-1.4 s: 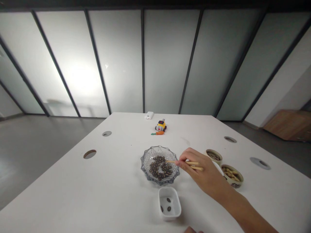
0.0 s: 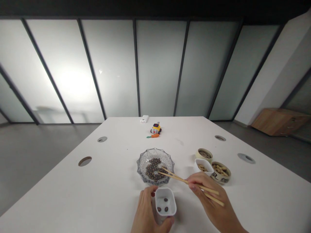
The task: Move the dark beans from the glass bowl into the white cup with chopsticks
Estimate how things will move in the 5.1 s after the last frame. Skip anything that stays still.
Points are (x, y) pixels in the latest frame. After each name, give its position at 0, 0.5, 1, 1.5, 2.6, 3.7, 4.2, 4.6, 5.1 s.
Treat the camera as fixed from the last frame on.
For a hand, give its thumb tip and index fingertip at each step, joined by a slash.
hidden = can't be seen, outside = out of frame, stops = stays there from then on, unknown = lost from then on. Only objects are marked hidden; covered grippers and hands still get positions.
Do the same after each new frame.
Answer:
pair of wooden chopsticks: (190, 184) (187, 187) (191, 180) (186, 156) (182, 160) (183, 167) (186, 168) stops
white square plastic cup: (165, 203) (165, 203) (165, 203) (165, 203) (165, 203) (165, 203) (161, 190) stops
left hand: (164, 219)/(159, 192) (150, 194)/(142, 181) (152, 167)/(144, 162) (155, 162)/(148, 159) (151, 174)/(146, 169) (169, 232)/(159, 176) (162, 201)/(159, 181) (164, 197)/(157, 176) (165, 198)/(159, 179)
right hand: (190, 182)/(188, 188) (187, 186)/(184, 192) (192, 179)/(189, 185) (188, 147)/(186, 155) (179, 154)/(177, 161) (181, 162)/(180, 168) (180, 164)/(179, 171) (178, 166)/(177, 174) (180, 164)/(179, 171)

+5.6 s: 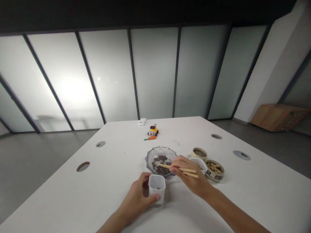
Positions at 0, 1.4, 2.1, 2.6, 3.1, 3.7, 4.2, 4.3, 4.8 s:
pair of wooden chopsticks: (178, 170) (178, 167) (177, 170) (189, 161) (181, 166) (179, 168) (181, 165) (183, 162) (185, 162)
right hand: (172, 168)/(170, 172) (172, 164)/(171, 170) (170, 169)/(170, 176) (183, 155)/(182, 165) (171, 165)/(174, 171) (170, 166)/(173, 173) (174, 161)/(174, 168) (177, 158)/(177, 164) (176, 157)/(179, 165)

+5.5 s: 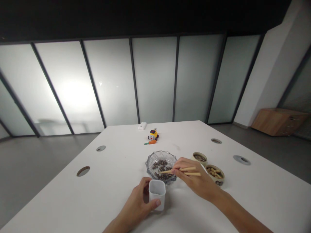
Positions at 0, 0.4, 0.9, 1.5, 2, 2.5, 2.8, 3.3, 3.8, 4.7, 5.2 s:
pair of wooden chopsticks: (181, 172) (188, 167) (185, 163) (180, 169) (187, 161) (185, 166) (181, 170) (181, 171) (181, 171) (192, 163) (183, 169)
right hand: (172, 168)/(173, 176) (180, 161)/(182, 169) (178, 157)/(179, 164) (172, 165)/(172, 172) (183, 154)/(183, 161) (177, 163)/(180, 170) (173, 169)/(175, 175) (173, 169)/(176, 178) (173, 170)/(176, 178) (186, 156)/(186, 166) (174, 166)/(178, 173)

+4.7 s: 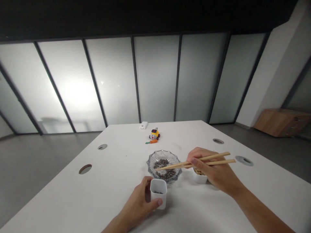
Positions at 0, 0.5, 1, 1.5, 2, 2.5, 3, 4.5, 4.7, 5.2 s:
pair of wooden chopsticks: (194, 163) (184, 169) (184, 168) (181, 172) (185, 176) (188, 187) (190, 182) (196, 176) (192, 181) (198, 180)
right hand: (188, 156)/(188, 166) (176, 166)/(180, 173) (176, 165)/(178, 173) (174, 168)/(174, 174) (180, 173)/(178, 178) (181, 183)/(180, 189) (185, 177)/(183, 184) (196, 168)/(193, 175) (195, 170)/(193, 179) (189, 175)/(187, 179)

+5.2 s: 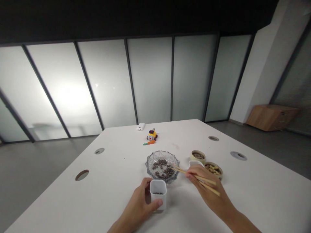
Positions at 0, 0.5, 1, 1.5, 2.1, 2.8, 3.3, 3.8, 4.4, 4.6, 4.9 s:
pair of wooden chopsticks: (195, 177) (192, 178) (189, 172) (190, 167) (186, 164) (186, 170) stops
right hand: (187, 174)/(185, 178) (185, 174)/(185, 181) (183, 169)/(183, 175) (184, 162)/(185, 168) (179, 160)/(179, 167) (184, 161)/(183, 170) (177, 165)/(179, 172) (178, 164)/(181, 172) stops

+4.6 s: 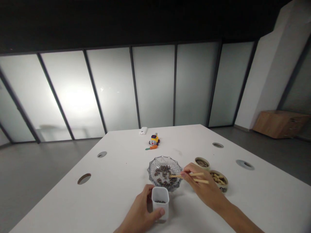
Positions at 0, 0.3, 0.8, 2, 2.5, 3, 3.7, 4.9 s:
pair of wooden chopsticks: (188, 177) (187, 177) (187, 179) (190, 176) (185, 182) (186, 183) (199, 178) (186, 182)
right hand: (181, 170)/(184, 180) (181, 170)/(183, 179) (179, 173)/(185, 181) (182, 172)/(184, 180) (178, 180)/(178, 188) (178, 180)/(177, 189) (191, 169)/(191, 183) (178, 178)/(179, 188)

